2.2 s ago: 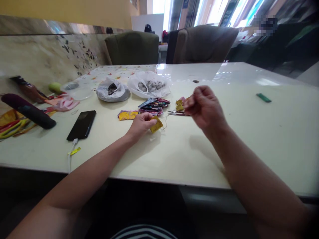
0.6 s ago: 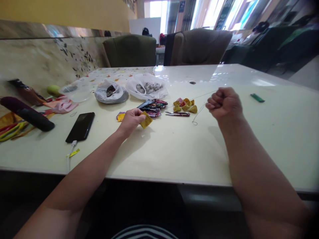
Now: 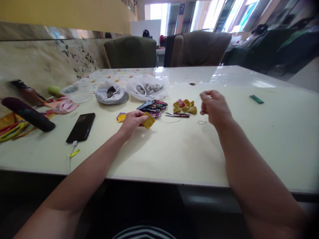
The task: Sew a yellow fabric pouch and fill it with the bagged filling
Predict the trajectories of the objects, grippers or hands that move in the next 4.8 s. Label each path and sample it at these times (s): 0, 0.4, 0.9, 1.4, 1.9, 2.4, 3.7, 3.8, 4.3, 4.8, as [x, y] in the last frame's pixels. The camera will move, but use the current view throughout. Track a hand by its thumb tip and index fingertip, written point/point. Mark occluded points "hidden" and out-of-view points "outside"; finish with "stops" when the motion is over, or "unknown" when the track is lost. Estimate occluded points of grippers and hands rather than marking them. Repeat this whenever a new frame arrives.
yellow fabric pouch: [149, 121] [154, 123] [156, 124] [156, 124] [156, 124] [156, 125] [156, 125] [155, 125] [155, 125] [157, 127]
sewing needle with thread: [202, 95] [160, 119] stops
left hand: [150, 117]/[146, 117] [155, 118]/[152, 120] [157, 119]/[155, 119] [157, 119]/[154, 120] [157, 118]/[154, 119] [158, 119]/[153, 120] [157, 118]/[154, 119] [157, 118]/[154, 119] [156, 118]/[154, 119] [159, 121]/[155, 123]
right hand: [198, 94]/[202, 96] [160, 119]/[161, 121] [159, 120]/[158, 122] [159, 120]/[158, 123] [159, 120]/[157, 118] [158, 121]/[157, 122] [158, 120]/[157, 121] [158, 120]/[157, 120] [158, 120]/[157, 120] [158, 120]/[159, 118]

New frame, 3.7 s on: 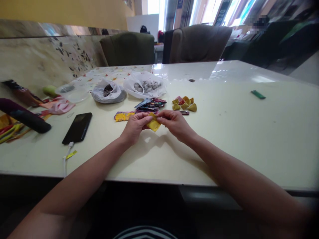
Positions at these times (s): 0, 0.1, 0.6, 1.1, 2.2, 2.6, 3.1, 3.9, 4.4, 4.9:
yellow fabric pouch: [154, 123] [154, 123] [154, 124] [155, 126] [144, 120] [146, 120] [146, 121] [150, 121] [153, 123] [154, 123]
sewing needle with thread: [156, 117] [156, 117] [156, 117] [156, 117] [270, 87] [170, 109] [209, 90] [183, 99] [161, 112] [157, 117]
left hand: [156, 117]/[152, 117] [155, 116]/[152, 117] [154, 117]/[153, 118] [157, 119]/[153, 122] [145, 116]/[141, 115] [146, 116]/[142, 116] [146, 117]/[142, 117] [151, 115]/[147, 116] [155, 117]/[152, 118] [155, 117]/[153, 117]
right hand: [157, 119]/[155, 119] [156, 119]/[155, 119] [157, 119]/[156, 119] [157, 119]/[157, 117] [215, 76]/[212, 83] [168, 109]/[171, 111] [206, 90]/[217, 95] [181, 99]/[185, 101] [160, 113]/[162, 116] [156, 119]/[157, 123]

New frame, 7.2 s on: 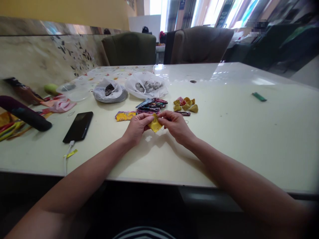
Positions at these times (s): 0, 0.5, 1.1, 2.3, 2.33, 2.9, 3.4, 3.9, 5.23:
yellow fabric pouch: [156, 124] [156, 124] [156, 123] [156, 129] [156, 129] [154, 128] [147, 122] [150, 125] [152, 123]
sewing needle with thread: [157, 117] [157, 117] [157, 117] [157, 118] [157, 118] [200, 91] [265, 93] [159, 123] [171, 108]
left hand: [156, 116]/[154, 118] [156, 116]/[153, 118] [157, 116]/[153, 118] [159, 120]/[156, 122] [160, 121]/[156, 123] [156, 123]/[154, 123] [147, 117]/[146, 117] [151, 119]/[149, 119] [153, 116]/[150, 117]
right hand: [157, 119]/[157, 119] [158, 119]/[157, 119] [158, 119]/[157, 119] [158, 120]/[159, 118] [158, 120]/[159, 119] [198, 88]/[204, 91] [253, 81]/[253, 87] [159, 125]/[160, 126] [171, 107]/[174, 109]

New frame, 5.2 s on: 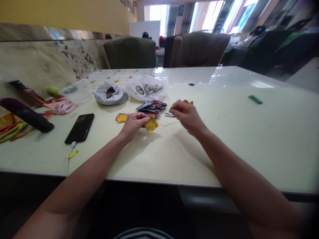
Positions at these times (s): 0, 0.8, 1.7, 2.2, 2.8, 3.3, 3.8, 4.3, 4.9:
yellow fabric pouch: [152, 124] [155, 126] [155, 127] [156, 127] [156, 129] [158, 134] [154, 133] [151, 130] [151, 129]
sewing needle with thread: [170, 110] [158, 119] [158, 119] [158, 119] [157, 120] [158, 123] [202, 100] [211, 95] [186, 104]
left hand: [152, 118]/[150, 119] [156, 120]/[154, 120] [157, 120]/[153, 121] [157, 120]/[154, 121] [158, 123]/[155, 123] [160, 127]/[158, 128] [158, 129]/[155, 127] [154, 125]/[151, 124] [155, 125]/[151, 124]
right hand: [170, 110]/[173, 112] [158, 120]/[158, 123] [159, 121]/[157, 123] [158, 121]/[158, 123] [157, 122]/[158, 121] [157, 124]/[161, 125] [202, 99]/[206, 98] [210, 96]/[212, 96] [182, 106]/[186, 108]

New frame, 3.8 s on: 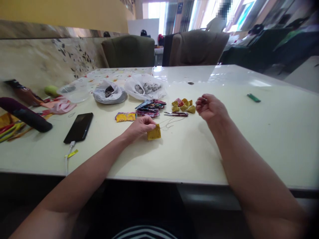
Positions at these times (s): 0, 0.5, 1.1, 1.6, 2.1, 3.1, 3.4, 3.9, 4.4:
yellow fabric pouch: [154, 132] [151, 129] [151, 128] [151, 129] [151, 123] [155, 120] [152, 120] [151, 119] [155, 125]
sewing needle with thread: [201, 98] [210, 94] [185, 103] [191, 102] [196, 102] [160, 119] [158, 121] [157, 119] hidden
left hand: [157, 127]/[154, 126] [153, 124]/[150, 123] [154, 124]/[151, 123] [153, 123]/[150, 122] [151, 116]/[147, 117] [155, 119]/[152, 120] [158, 121]/[154, 122] [159, 123]/[154, 124] [160, 128]/[156, 127]
right hand: [201, 98]/[205, 96] [209, 94]/[211, 94] [182, 104]/[185, 107] unknown

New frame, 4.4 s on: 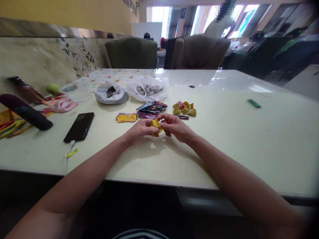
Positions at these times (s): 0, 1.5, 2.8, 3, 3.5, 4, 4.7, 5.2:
yellow fabric pouch: [156, 127] [155, 122] [152, 123] [152, 123] [155, 123] [154, 123] stops
left hand: [161, 131]/[157, 130] [157, 123]/[153, 125] [155, 123]/[149, 123] [156, 123]/[148, 124] [158, 123]/[153, 123] [158, 123]/[150, 123] [151, 124]/[147, 124] [150, 122]/[149, 117]

